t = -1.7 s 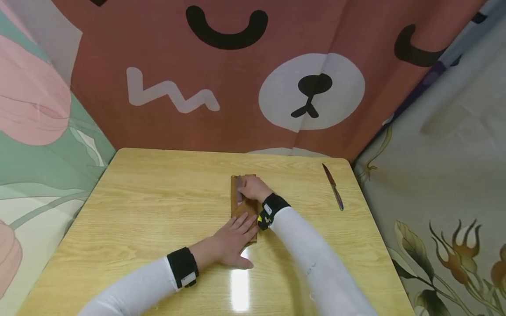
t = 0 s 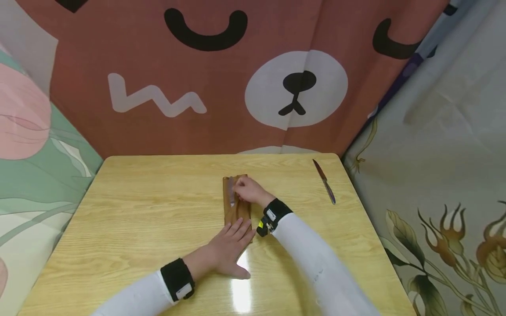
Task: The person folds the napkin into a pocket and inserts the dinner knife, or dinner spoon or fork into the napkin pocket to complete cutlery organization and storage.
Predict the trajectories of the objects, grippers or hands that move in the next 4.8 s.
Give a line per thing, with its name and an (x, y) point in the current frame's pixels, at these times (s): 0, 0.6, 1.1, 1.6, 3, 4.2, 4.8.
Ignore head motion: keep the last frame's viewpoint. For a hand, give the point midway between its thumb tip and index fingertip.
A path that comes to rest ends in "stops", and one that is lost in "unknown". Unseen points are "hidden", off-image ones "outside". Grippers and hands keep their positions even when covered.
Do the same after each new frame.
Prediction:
right hand: (236, 189) (250, 176) (302, 151) (339, 161) (334, 191) stops

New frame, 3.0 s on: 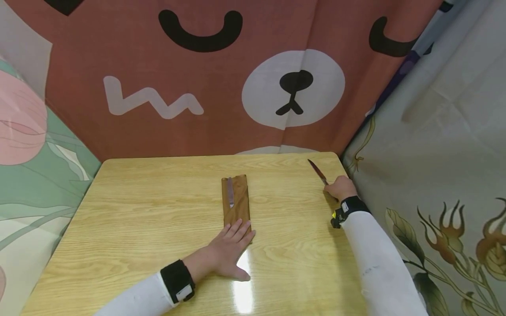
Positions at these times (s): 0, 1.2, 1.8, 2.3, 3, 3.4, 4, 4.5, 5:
iridescent purple dinner knife: (326, 182) (326, 183) (326, 183) (326, 183) (329, 178) (327, 165) (311, 149) (292, 147) (265, 160)
right hand: (332, 190) (332, 193) (332, 193) (332, 193) (336, 189) (333, 177) (311, 158) (293, 154) (266, 165)

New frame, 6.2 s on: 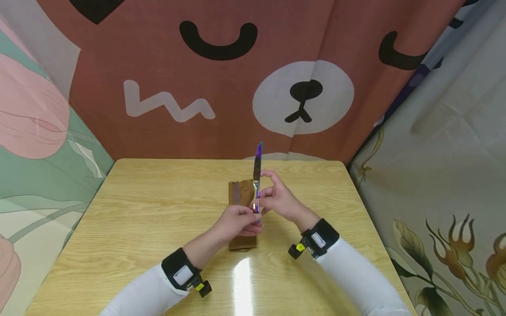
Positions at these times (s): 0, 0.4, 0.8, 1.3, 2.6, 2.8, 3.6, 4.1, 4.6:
iridescent purple dinner knife: (257, 181) (256, 183) (258, 189) (259, 192) (261, 196) (262, 196) (256, 174) (251, 162) (250, 169)
left hand: (262, 219) (262, 220) (264, 225) (265, 229) (266, 234) (266, 235) (262, 253) (262, 255) unknown
right hand: (259, 188) (258, 190) (259, 194) (261, 192) (262, 171) (263, 169) (258, 148) (254, 141) (253, 152)

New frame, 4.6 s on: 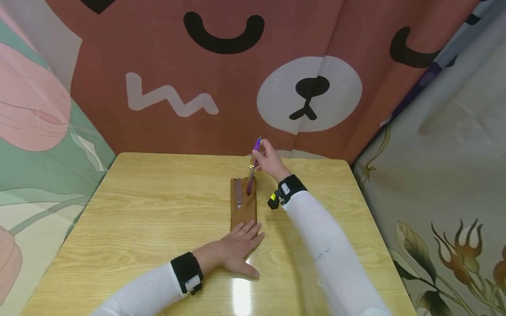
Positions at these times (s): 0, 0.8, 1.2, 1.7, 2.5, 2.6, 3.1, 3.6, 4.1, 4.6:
iridescent purple dinner knife: (253, 167) (254, 174) (253, 177) (251, 182) (249, 186) (249, 187) (249, 188) (252, 189) stops
right hand: (257, 149) (257, 157) (254, 161) (251, 170) (250, 183) (250, 184) (251, 189) (253, 192) (254, 194) (254, 197)

